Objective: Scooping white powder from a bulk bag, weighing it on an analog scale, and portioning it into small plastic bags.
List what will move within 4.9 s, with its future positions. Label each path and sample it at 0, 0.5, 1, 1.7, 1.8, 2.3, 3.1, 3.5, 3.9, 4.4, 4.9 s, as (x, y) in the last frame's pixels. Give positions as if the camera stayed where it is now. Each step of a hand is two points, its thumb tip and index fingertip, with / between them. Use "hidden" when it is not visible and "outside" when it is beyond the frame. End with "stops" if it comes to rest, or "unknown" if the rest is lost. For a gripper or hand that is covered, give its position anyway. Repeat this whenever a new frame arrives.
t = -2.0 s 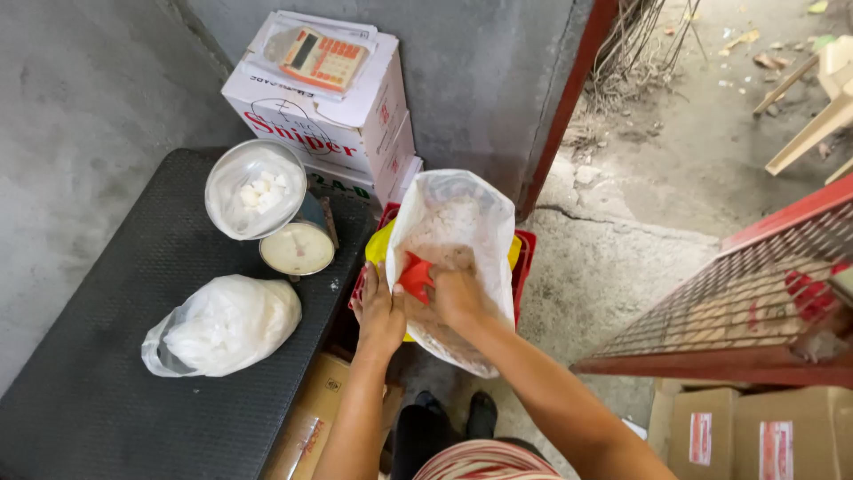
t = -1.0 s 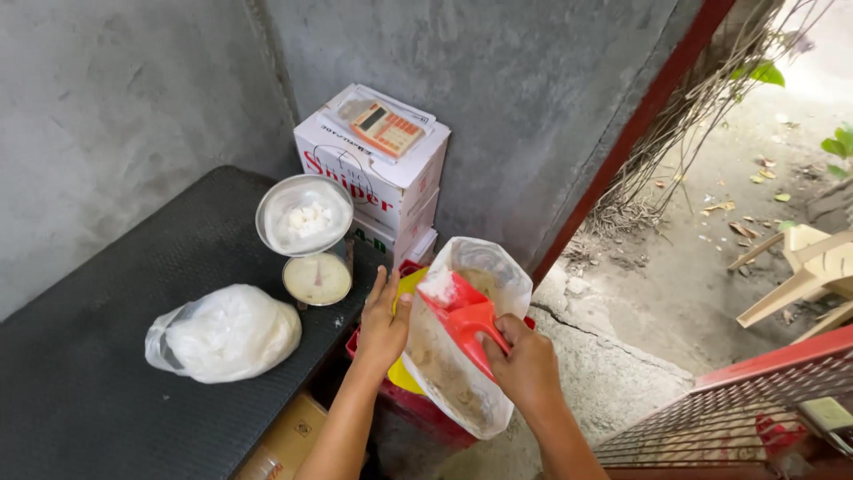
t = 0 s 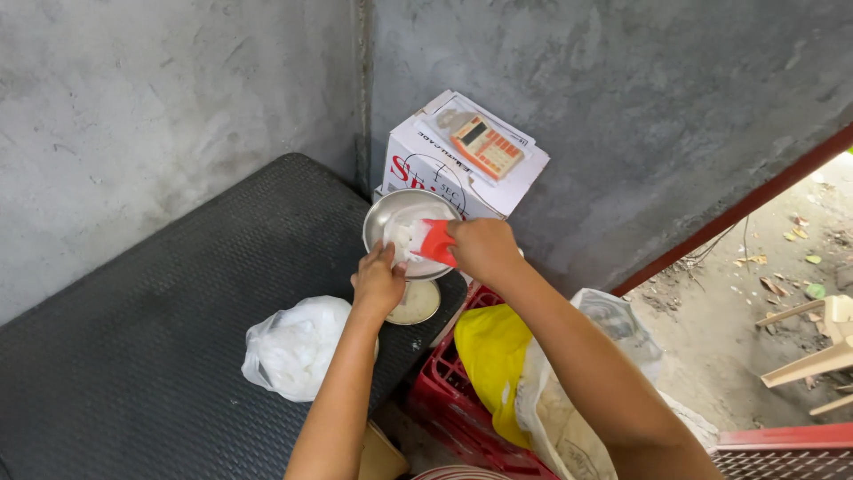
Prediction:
red plastic scoop: (437, 243) (448, 222) (596, 314) (589, 416) (578, 404) (544, 360) (557, 371) (596, 402) (609, 399) (505, 281) (437, 238)
left hand: (402, 266)/(391, 243) (399, 255)/(387, 230) (511, 316)/(500, 278) (532, 366)/(515, 338) (531, 366)/(516, 340) (532, 366)/(521, 342) (531, 367)/(519, 343) (539, 375)/(523, 342) (523, 372)/(507, 339) (424, 307)/(415, 277) (421, 284)/(421, 271)
right hand: (449, 248)/(456, 238) (466, 238)/(476, 226) (617, 341)/(623, 347) (603, 442)/(614, 437) (588, 428)/(600, 422) (552, 375)/(562, 369) (563, 387)/(573, 384) (610, 427)/(621, 422) (635, 431)/(645, 428) (527, 291)/(539, 283) (450, 234)/(454, 227)

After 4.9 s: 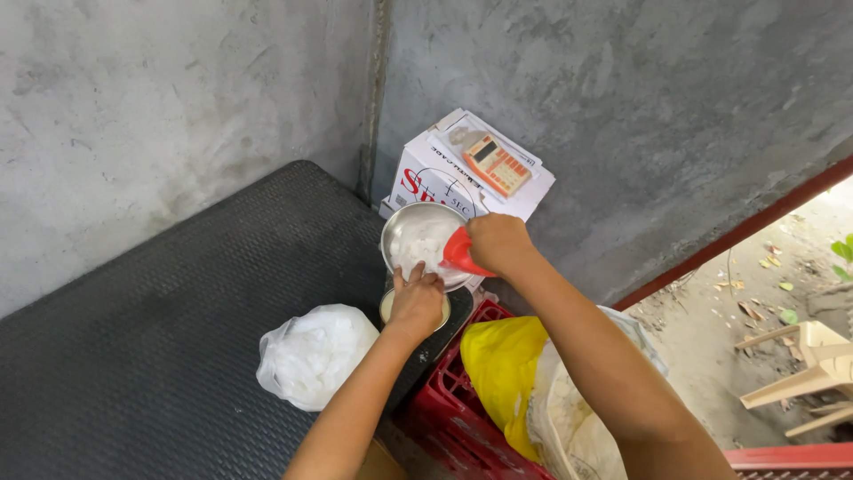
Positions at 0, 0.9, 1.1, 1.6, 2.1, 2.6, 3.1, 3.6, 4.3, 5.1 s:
red plastic scoop: (460, 251) (517, 276) (566, 320) (663, 421) (571, 406) (560, 379) (562, 375) (604, 415) (590, 388) (448, 255)
left hand: (438, 296)/(437, 283) (470, 327)/(470, 299) (514, 372)/(508, 341) (552, 411)/(542, 368) (550, 395)/(545, 354) (548, 389)/(548, 356) (551, 389)/(549, 357) (556, 399)/(550, 364) (503, 384)/(491, 345) (414, 281)/(408, 254)
right hand: (474, 247)/(477, 240) (537, 289)/(546, 291) (590, 337)/(592, 342) (682, 447)/(686, 455) (572, 438)/(591, 417) (575, 397)/(576, 394) (572, 392)/(578, 387) (615, 439)/(626, 434) (615, 417)/(623, 407) (463, 260)/(467, 248)

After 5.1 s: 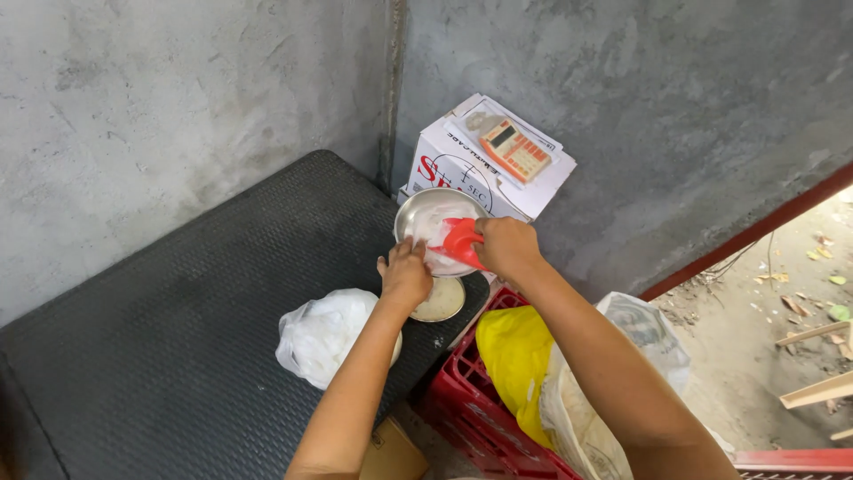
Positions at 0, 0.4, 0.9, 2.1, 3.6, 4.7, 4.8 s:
red plastic scoop: (460, 241) (456, 221) (477, 219) (617, 431) (583, 389) (596, 381) (575, 350)
small clear plastic bag of white powder: (433, 233) (441, 239) (433, 231) (451, 234) stops
left hand: (427, 267)/(422, 241) (425, 259)/(418, 238) (422, 261)/(410, 231) (584, 440)/(588, 399) (578, 427)/(571, 387) (524, 398)/(510, 355) (500, 368)/(485, 327)
right hand: (474, 246)/(479, 234) (476, 215)/(475, 217) (497, 236)/(509, 228) (636, 459)/(645, 451) (597, 410)/(604, 403) (624, 414)/(631, 404) (604, 377)/(611, 365)

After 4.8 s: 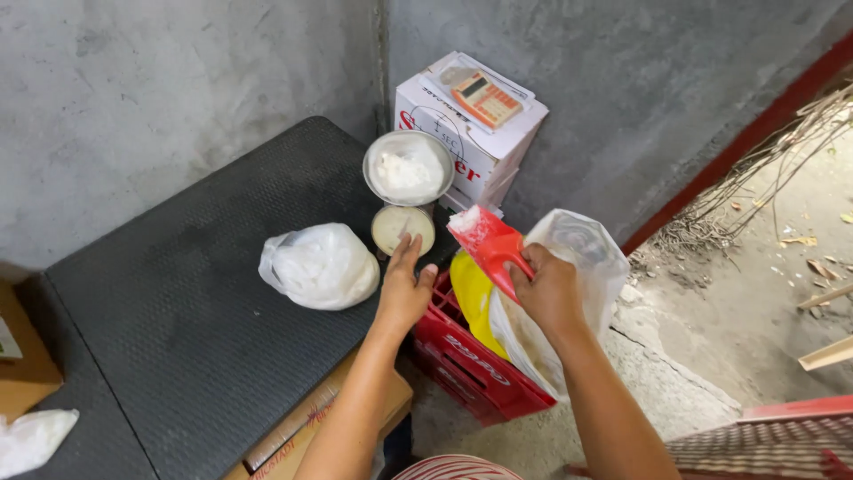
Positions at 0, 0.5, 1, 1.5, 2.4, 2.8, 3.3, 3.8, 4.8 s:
red plastic scoop: (490, 247) (441, 172) (431, 159) (523, 214) (520, 316) (509, 342) (533, 336) stops
small clear plastic bag of white powder: (408, 171) (399, 169) (400, 172) (402, 176) (402, 176) (402, 176) (402, 176) (413, 175) (402, 144)
left hand: (431, 269)/(418, 236) (388, 205)/(376, 183) (391, 203)/(380, 183) (446, 236)/(436, 208) (504, 323)/(488, 294) (506, 328)/(489, 295) (432, 254)/(413, 224) (395, 195)/(389, 170) (355, 92)/(348, 78)
right hand: (511, 264)/(520, 256) (438, 169)/(445, 160) (428, 154)/(427, 155) (534, 217)/(541, 219) (559, 334)/(570, 330) (533, 335)/(543, 329) (520, 266)/(525, 256) (440, 178)/(451, 165) (446, 69)/(451, 60)

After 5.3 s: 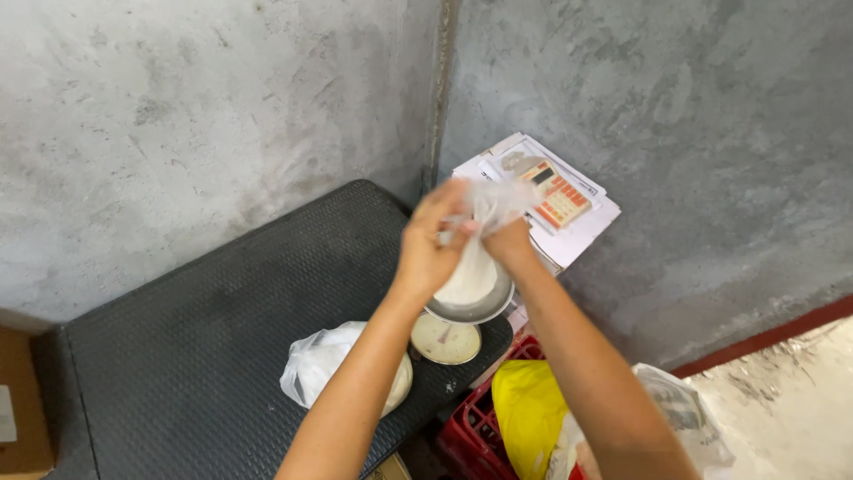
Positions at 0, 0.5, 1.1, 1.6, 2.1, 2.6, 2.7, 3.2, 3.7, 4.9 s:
small clear plastic bag of white powder: (473, 256) (485, 214) (484, 244) (471, 278) (471, 271) (490, 251) (490, 250) (472, 288) (459, 281) (457, 273)
left hand: (473, 227)/(464, 184) (490, 279)/(439, 223) (461, 251)/(463, 246) (453, 258)/(451, 237) (458, 241)/(458, 241) (494, 282)/(463, 239) (476, 271)/(462, 245) (474, 272)/(470, 274) (465, 264)/(462, 251) (452, 234)/(462, 230)
right hand: (469, 214)/(471, 198) (482, 199)/(488, 190) (482, 240)/(492, 209) (471, 256)/(475, 254) (486, 253)/(487, 245) (465, 250)/(469, 251) (463, 244)/(466, 247) (496, 264)/(470, 214) (533, 268)/(528, 282) (462, 253)/(468, 241)

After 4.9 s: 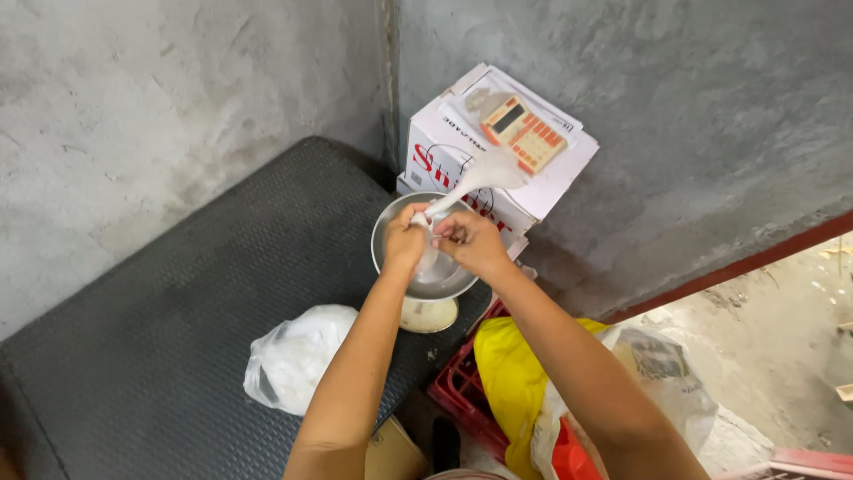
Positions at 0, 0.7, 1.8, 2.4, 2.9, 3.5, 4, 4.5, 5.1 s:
small clear plastic bag of white powder: (433, 256) (438, 258) (443, 250) (437, 258) (426, 253) (426, 253) (426, 253) (425, 248) (365, 360)
left hand: (421, 217)/(432, 210) (436, 241)/(430, 238) (429, 246)/(421, 235) (422, 259)/(395, 234) (391, 321)/(363, 289) outside/(438, 445) (422, 358)/(404, 329) (408, 257)/(416, 245) (345, 383)/(346, 354)
right hand: (435, 240)/(439, 224) (442, 234)/(440, 227) (443, 225)/(441, 226) (441, 226)/(436, 224) (472, 314)/(473, 282) outside/(543, 438) (471, 348)/(474, 319) (438, 261)/(428, 245) (397, 352)/(368, 324)

